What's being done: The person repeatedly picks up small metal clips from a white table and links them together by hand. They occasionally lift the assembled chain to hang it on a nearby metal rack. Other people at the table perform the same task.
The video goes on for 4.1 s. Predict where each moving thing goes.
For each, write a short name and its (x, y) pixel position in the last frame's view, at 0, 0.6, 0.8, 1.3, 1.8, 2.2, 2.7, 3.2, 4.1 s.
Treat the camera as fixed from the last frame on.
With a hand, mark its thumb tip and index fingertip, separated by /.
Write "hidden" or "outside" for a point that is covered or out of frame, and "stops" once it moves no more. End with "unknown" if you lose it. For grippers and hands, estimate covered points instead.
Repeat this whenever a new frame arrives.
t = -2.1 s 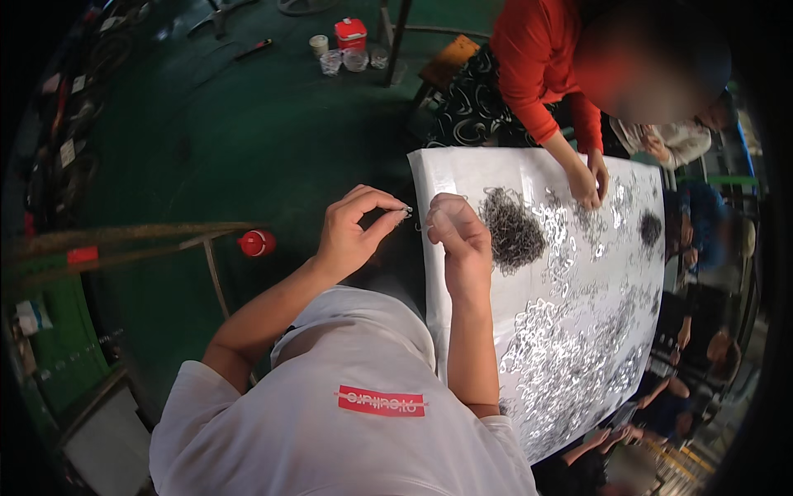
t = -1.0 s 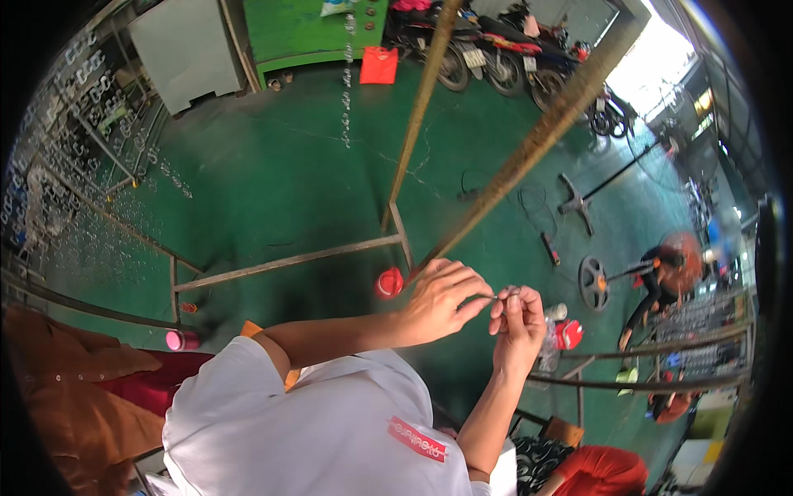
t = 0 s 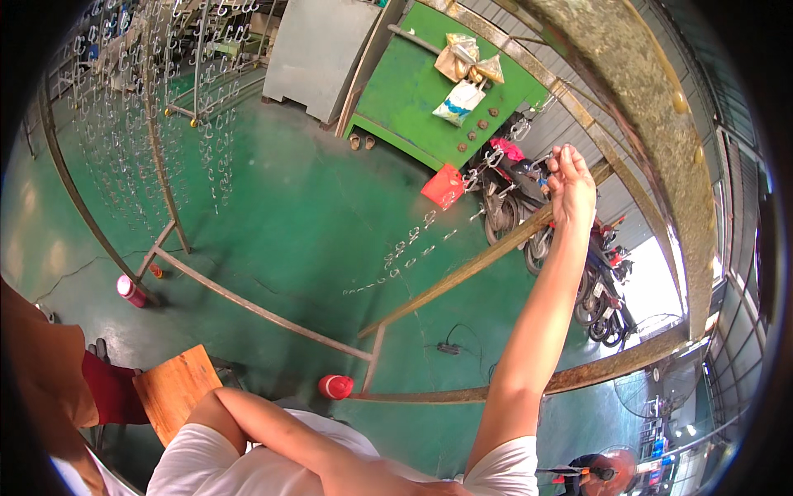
long chain of metal clips: (452, 233) (483, 208) (481, 202) (464, 190) (442, 216) (442, 216) (431, 229) (429, 224) (454, 206)
left hand: outside outside outside outside outside outside (372, 491)/(431, 488) outside/(411, 492) outside
right hand: (566, 147)/(562, 144) (590, 103)/(586, 97) (589, 98)/(585, 88) (580, 94)/(581, 87) (552, 173)/(564, 169) (400, 306)/(404, 291) (380, 283)/(384, 276) (368, 288)/(371, 285) (385, 297)/(385, 294)

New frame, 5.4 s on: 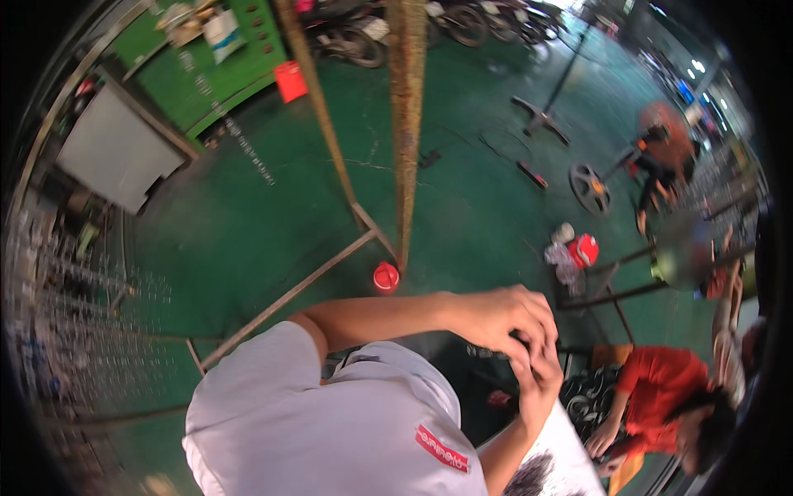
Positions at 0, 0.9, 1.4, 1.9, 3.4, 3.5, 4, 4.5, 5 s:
pile of dark wire hooks: (530, 476) (530, 476) (530, 476) (512, 481) (509, 482) (509, 483) (517, 476) (525, 474) (525, 474)
left hand: (521, 363)/(527, 354) (571, 471)/(578, 468) (543, 472)/(550, 477) (509, 492)/outside (523, 489)/(533, 486) (526, 489)/(535, 485) (538, 479)/(552, 480) outside outside
right hand: (512, 362)/(518, 347) (559, 464)/(560, 463) outside outside outside outside outside outside outside

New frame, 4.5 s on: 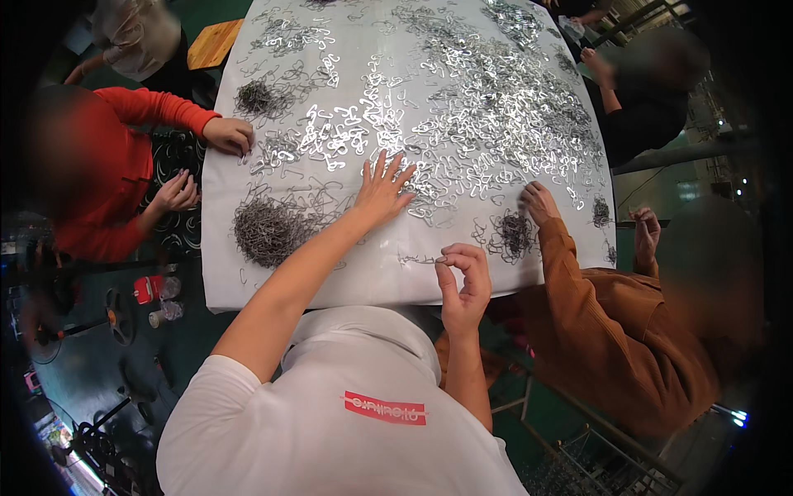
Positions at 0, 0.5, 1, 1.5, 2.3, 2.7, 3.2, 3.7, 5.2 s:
short chain of metal clips: (424, 260) (446, 271) (452, 283) (453, 292) (453, 307) (429, 317) (412, 328) (405, 330) (430, 300)
bunch of shiny silver clips: (406, 181) (414, 202) (407, 228) stops
left hand: (410, 197)/(411, 167) (420, 232)/(433, 208) (405, 267)/(422, 243) (355, 227)/(352, 202) (435, 206)/(437, 192) (396, 200)/(399, 191) (372, 214)/(376, 206) (382, 201)/(388, 195) (411, 183)/(403, 185)
right hand: (438, 266)/(443, 263) (452, 281)/(459, 276) (454, 293)/(461, 289) unknown

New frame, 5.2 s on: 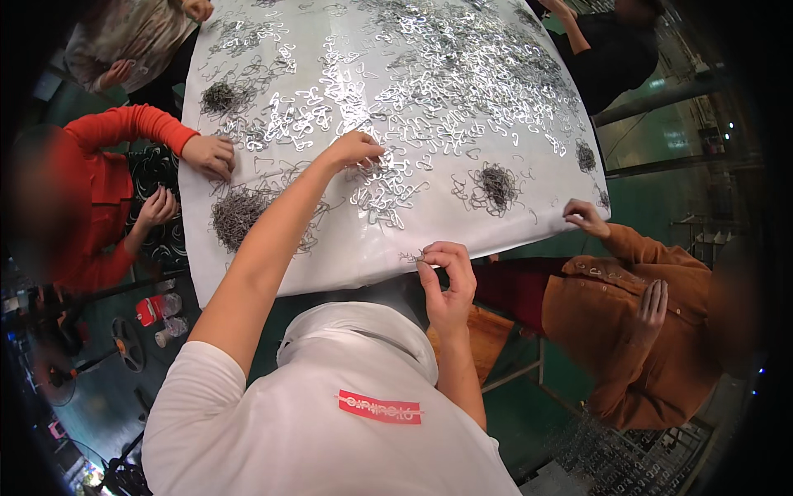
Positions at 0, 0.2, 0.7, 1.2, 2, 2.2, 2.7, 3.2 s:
short chain of metal clips: (413, 258) (407, 254) (396, 278) (399, 291) (411, 285) (409, 284) (396, 303) (399, 304)
left hand: (382, 151)/(376, 155) (372, 164)/(367, 170) (377, 194)/(373, 189) (382, 150)/(382, 147) (414, 176)/(408, 171) (395, 204)/(390, 192) (366, 195)/(373, 184) (371, 212)/(374, 206)
right hand: (421, 265)/(425, 259) (414, 265)/(417, 259) (409, 282)/(411, 278) (411, 296)/(415, 293) (422, 290)/(425, 287) (419, 292)/(422, 288) (405, 306)/(409, 303) (407, 310)/(411, 307)

